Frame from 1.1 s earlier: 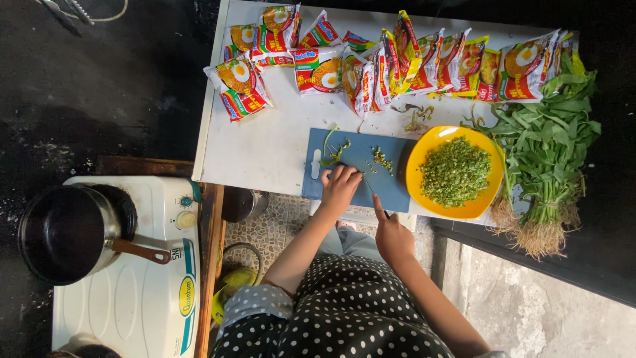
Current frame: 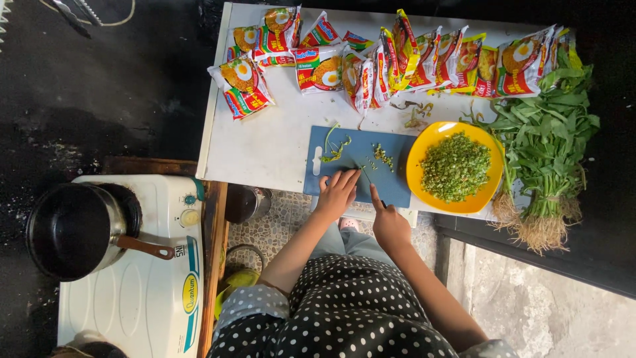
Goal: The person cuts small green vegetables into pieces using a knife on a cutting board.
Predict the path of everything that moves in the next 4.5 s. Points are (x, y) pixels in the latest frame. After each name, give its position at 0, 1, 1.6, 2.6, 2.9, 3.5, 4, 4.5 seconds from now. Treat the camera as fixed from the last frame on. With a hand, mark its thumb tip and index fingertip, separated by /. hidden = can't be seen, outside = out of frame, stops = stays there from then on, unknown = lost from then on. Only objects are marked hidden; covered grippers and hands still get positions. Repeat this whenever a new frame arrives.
right hand: (381, 218)/(373, 185) (379, 208)/(366, 179) (381, 213)/(372, 182) (384, 224)/(374, 193) (384, 213)/(377, 183) (385, 222)/(373, 193) (377, 207)/(366, 179) (385, 226)/(374, 199)

